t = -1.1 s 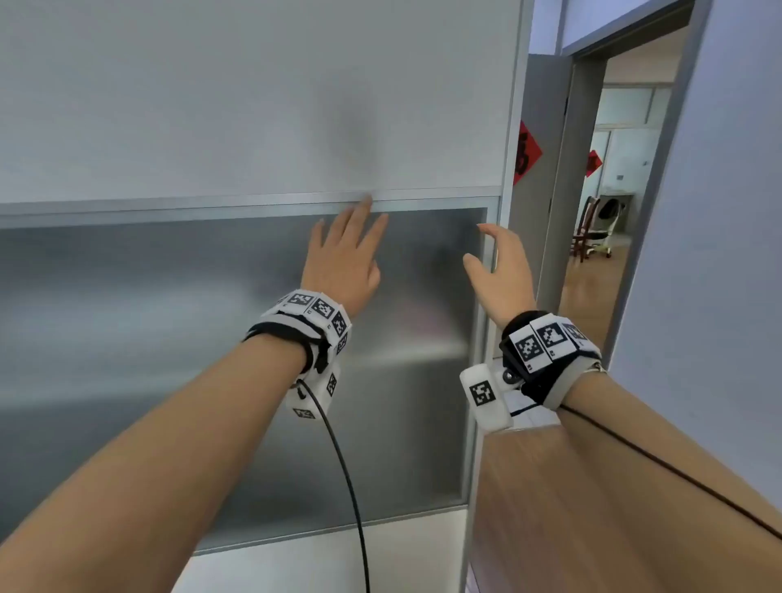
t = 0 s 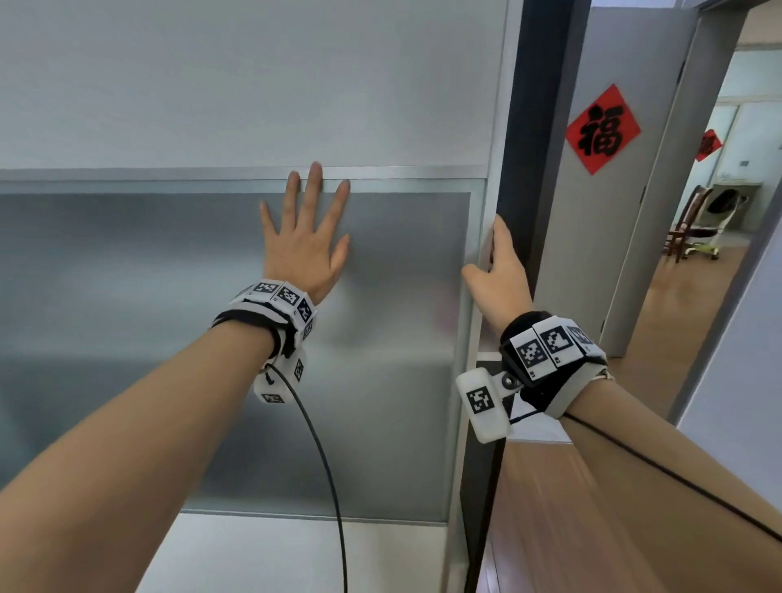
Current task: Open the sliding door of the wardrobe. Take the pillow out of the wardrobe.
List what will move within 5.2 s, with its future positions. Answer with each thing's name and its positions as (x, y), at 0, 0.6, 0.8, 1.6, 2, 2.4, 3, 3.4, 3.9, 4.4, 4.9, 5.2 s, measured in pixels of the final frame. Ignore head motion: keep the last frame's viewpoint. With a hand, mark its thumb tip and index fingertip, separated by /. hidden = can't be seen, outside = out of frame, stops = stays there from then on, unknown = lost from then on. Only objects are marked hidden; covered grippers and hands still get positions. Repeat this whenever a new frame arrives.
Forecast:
sliding wardrobe door with frosted glass: (232, 324) (102, 334) (48, 342) outside outside outside outside outside outside stops
white pillow: hidden hidden (271, 266) (271, 266) (271, 266) (271, 266) (271, 266) (271, 266) (271, 266) (258, 272) (251, 268) (227, 259)
left hand: (346, 235)/(342, 182) (306, 267)/(273, 213) (272, 277)/(217, 215) (115, 277)/(54, 218) (51, 278)/outside outside outside outside (112, 248)/(80, 228) (145, 250)/(118, 262) (122, 248)/(118, 254) (63, 237)/(60, 246)
right hand: (464, 267)/(492, 213) (330, 278)/(316, 219) (281, 280)/(263, 222) (197, 266)/(173, 243) (186, 270)/(162, 256) (141, 275)/(119, 263) (118, 283)/(101, 265) (155, 272)/(139, 257) (266, 248)/(271, 240) (292, 262)/(337, 267) (294, 266)/(315, 268) (281, 255)/(300, 252)

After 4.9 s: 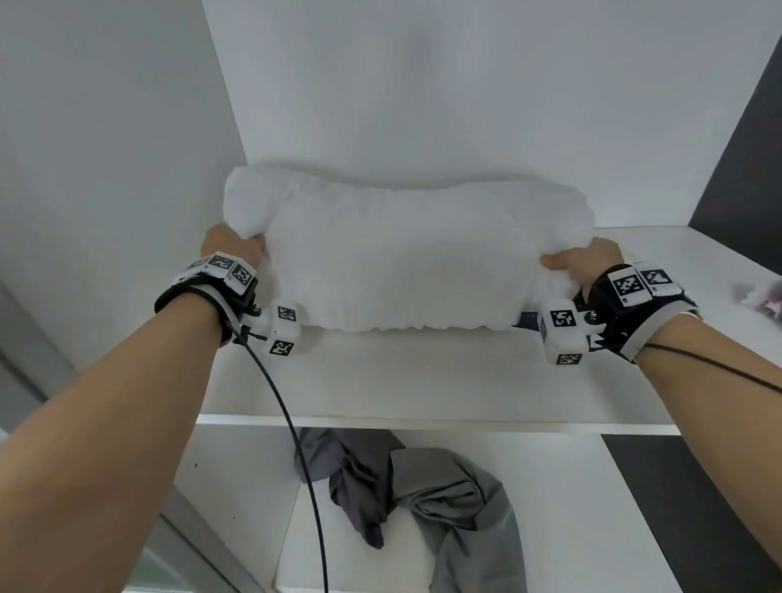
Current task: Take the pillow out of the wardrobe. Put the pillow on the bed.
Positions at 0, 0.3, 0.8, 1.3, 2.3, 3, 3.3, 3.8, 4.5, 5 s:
white pillow: (409, 254) (406, 249) (275, 416) hidden hidden hidden hidden hidden hidden hidden
left hand: (259, 241)/(250, 249) (211, 239)/(202, 255) unknown
right hand: (537, 261)/(556, 261) (563, 251)/(575, 241) (645, 364)/(610, 294) unknown

